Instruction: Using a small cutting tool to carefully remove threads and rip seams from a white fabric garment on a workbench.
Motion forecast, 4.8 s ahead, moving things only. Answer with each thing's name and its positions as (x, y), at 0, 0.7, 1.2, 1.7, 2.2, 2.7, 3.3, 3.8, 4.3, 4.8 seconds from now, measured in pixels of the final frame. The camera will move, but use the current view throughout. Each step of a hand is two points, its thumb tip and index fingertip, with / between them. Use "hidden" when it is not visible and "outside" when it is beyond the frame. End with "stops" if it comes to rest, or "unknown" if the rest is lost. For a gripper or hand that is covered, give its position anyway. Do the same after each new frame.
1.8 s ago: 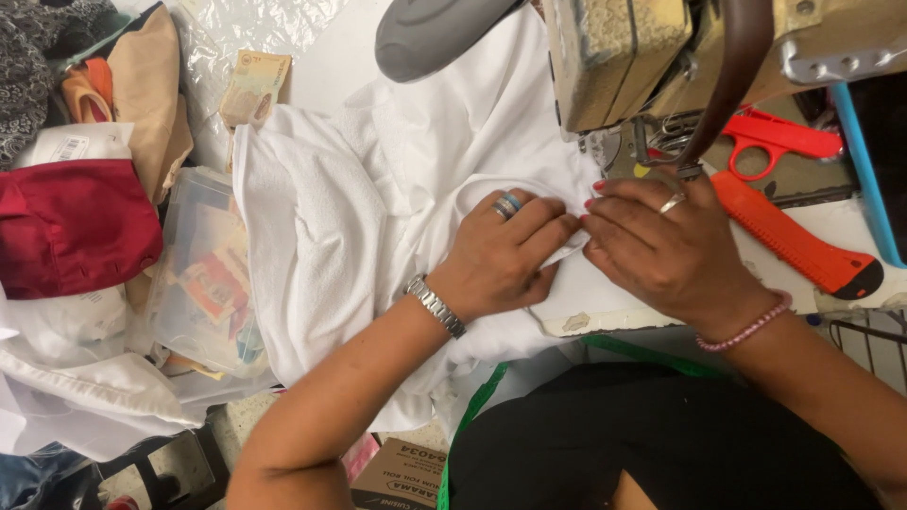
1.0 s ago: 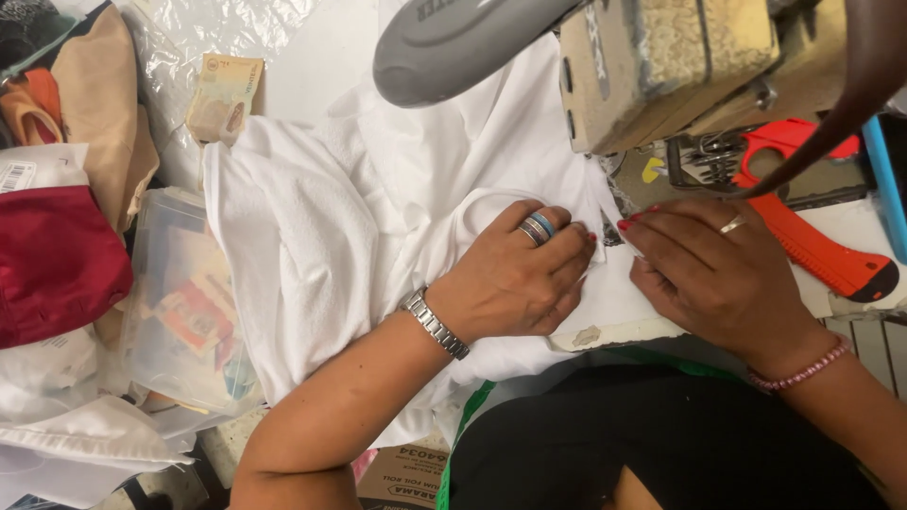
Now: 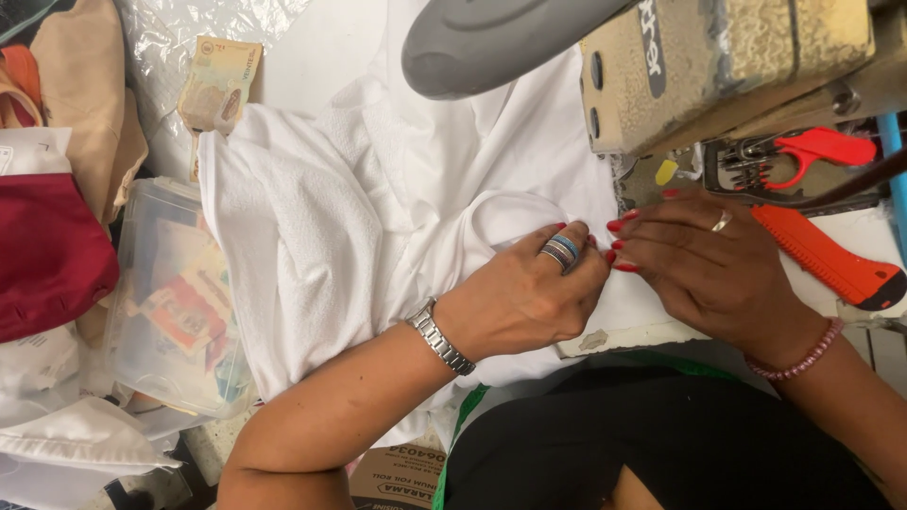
white fabric garment: (404, 227) (410, 222) (413, 218) (410, 221) (423, 176) (450, 222) (422, 231) (445, 216) stops
left hand: (589, 265)/(597, 250) (628, 308)/(605, 232) (623, 286)/(601, 229) (625, 258)/(606, 202) (610, 281)/(583, 231) (383, 234)/(281, 145) (554, 277)/(466, 162) (129, 150)/outside (320, 81)/outside (365, 68)/(370, 36)
right hand: (637, 255)/(621, 248) (608, 277)/(623, 267) (633, 225)/(613, 198) (637, 212)/(616, 177) (656, 190)/(629, 176) (647, 205)/(624, 208) (650, 213)/(633, 210) (664, 215)/(646, 217) (661, 224)/(641, 232) (658, 224)/(639, 231)

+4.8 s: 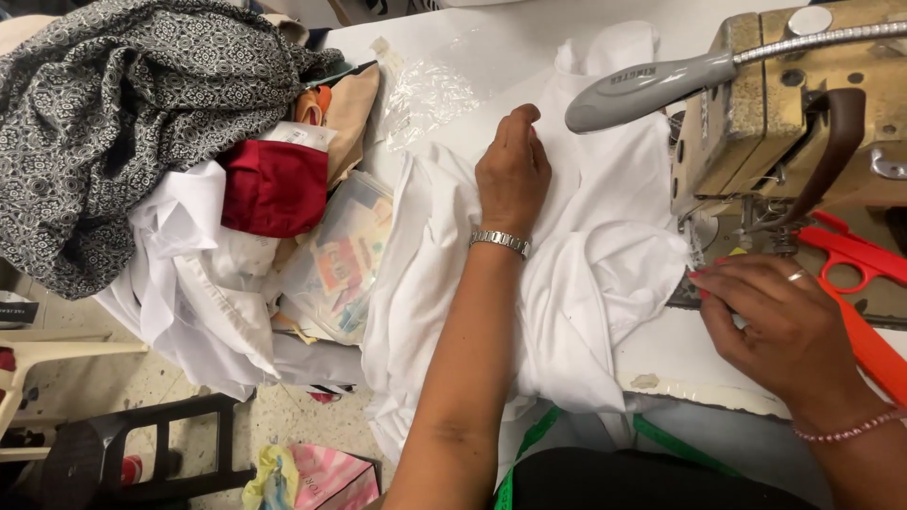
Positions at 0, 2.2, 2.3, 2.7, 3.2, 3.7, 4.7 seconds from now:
white fabric garment: (531, 262) (531, 262) (531, 262) (531, 262) (514, 257) stops
left hand: (523, 135)/(534, 117) (539, 175)/(547, 159) (538, 173)/(543, 159) (544, 160)/(545, 149) (673, 348)/(674, 302) (673, 288)/(663, 284) (678, 278)/(678, 264)

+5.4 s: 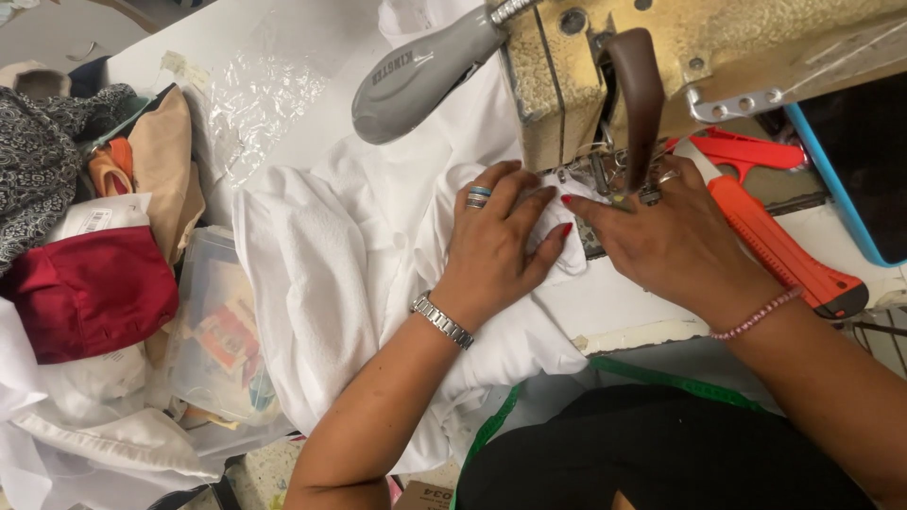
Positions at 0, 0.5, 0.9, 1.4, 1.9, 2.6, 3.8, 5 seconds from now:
orange utility knife: (772, 244) (697, 208) (727, 227) (773, 258) (753, 229) hidden (796, 262) (796, 262)
left hand: (563, 230)/(551, 187) (559, 232)/(549, 216) (559, 227)/(551, 211) (541, 227)/(550, 213) (544, 225)/(553, 223) (562, 253)/(562, 225) (580, 250)/(570, 225) (552, 223)/(569, 210)
right hand: (602, 220)/(571, 197) (724, 240)/(698, 184) (725, 223)/(683, 169) (647, 230)/(584, 183) (614, 225)/(569, 198) (673, 205)/(674, 194) (600, 225)/(596, 205) (630, 231)/(638, 215)

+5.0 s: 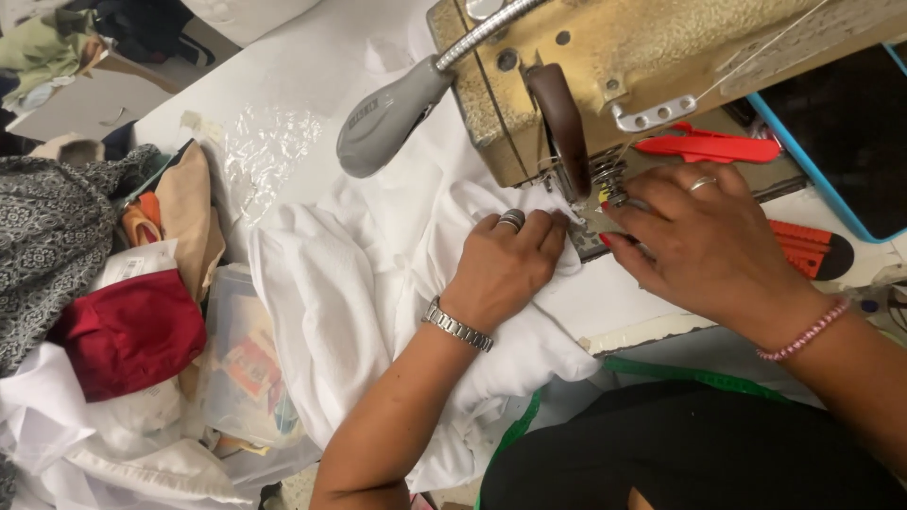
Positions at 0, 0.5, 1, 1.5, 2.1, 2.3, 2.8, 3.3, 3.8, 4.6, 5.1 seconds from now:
red thread snips: (706, 147) (658, 160) (645, 152) (585, 226) (584, 224) (584, 221) (583, 222) (576, 222) (620, 199) (695, 159) (695, 159)
left hand: (540, 230)/(554, 216) (548, 230)/(537, 230) (552, 230)/(545, 221) (550, 231)/(542, 232) (548, 231)/(546, 228) (553, 234)/(547, 227) (554, 236)/(549, 229) (555, 235)/(547, 229) (557, 238)/(550, 228) (549, 233)/(550, 222) (554, 234)/(556, 218)
right hand: (611, 230)/(618, 215) (673, 158)/(704, 194) (679, 148)/(705, 199) (614, 222)/(592, 207) (611, 224)/(593, 209) (612, 223)/(611, 223) (608, 223)/(631, 242) (607, 223)/(615, 237) (600, 238)/(566, 215) (583, 255)/(563, 243) (590, 256)/(572, 250)

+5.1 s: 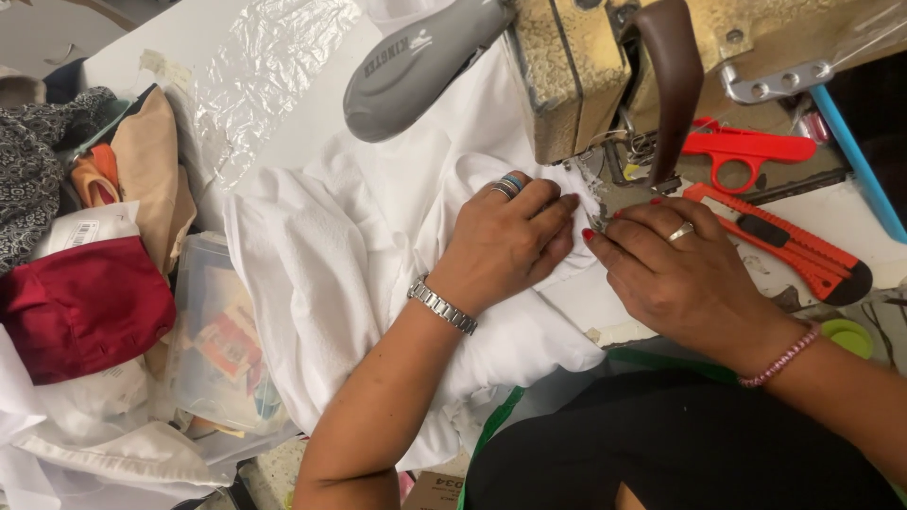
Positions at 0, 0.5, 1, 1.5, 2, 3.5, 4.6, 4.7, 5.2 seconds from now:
red thread snips: (741, 147) (741, 147) (741, 147) (687, 150) (668, 219) (573, 186) (561, 185) (564, 185) (558, 189)
left hand: (569, 220)/(572, 203) (568, 209)/(571, 200) (590, 233)/(566, 221) (550, 246)/(551, 226) (541, 197)/(540, 181) (521, 188)/(550, 178) stops
right hand: (607, 247)/(589, 239) (610, 248)/(589, 240) (650, 228)/(653, 190) (699, 173)/(693, 128) (668, 235)/(651, 184) (600, 183)/(585, 167) (594, 182)/(577, 170) (596, 180)/(579, 168) (597, 192)/(577, 164)

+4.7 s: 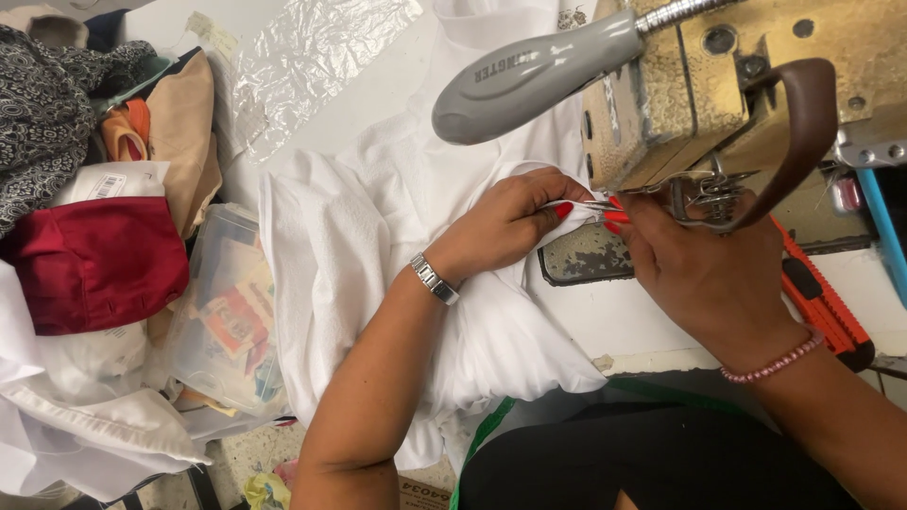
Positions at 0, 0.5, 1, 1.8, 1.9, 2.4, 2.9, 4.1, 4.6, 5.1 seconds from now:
white fabric garment: (422, 248) (422, 249) (422, 250) (423, 250) (423, 250) (422, 248) (422, 251) (442, 261) (435, 253) (427, 253)
red thread snips: (618, 213) (608, 216) (627, 214) (614, 212) (615, 211) (627, 213) (615, 213) (801, 204) stops
left hand: (561, 210)/(591, 203) (558, 211)/(591, 205) (558, 209)/(590, 202) (562, 214)/(591, 207) (563, 214)/(592, 207) (562, 211)/(593, 203) (563, 213)/(593, 204) (607, 277)/(597, 264) (585, 231)/(601, 218) (580, 245)/(585, 239)
right hand: (641, 212)/(626, 198) (638, 223)/(623, 193) (647, 217)/(637, 205) (639, 215)/(627, 201) (637, 213)/(626, 194) (650, 213)/(635, 201) (642, 211)/(626, 198) (625, 304)/(601, 275) (608, 283)/(613, 271) (607, 286)/(619, 226)

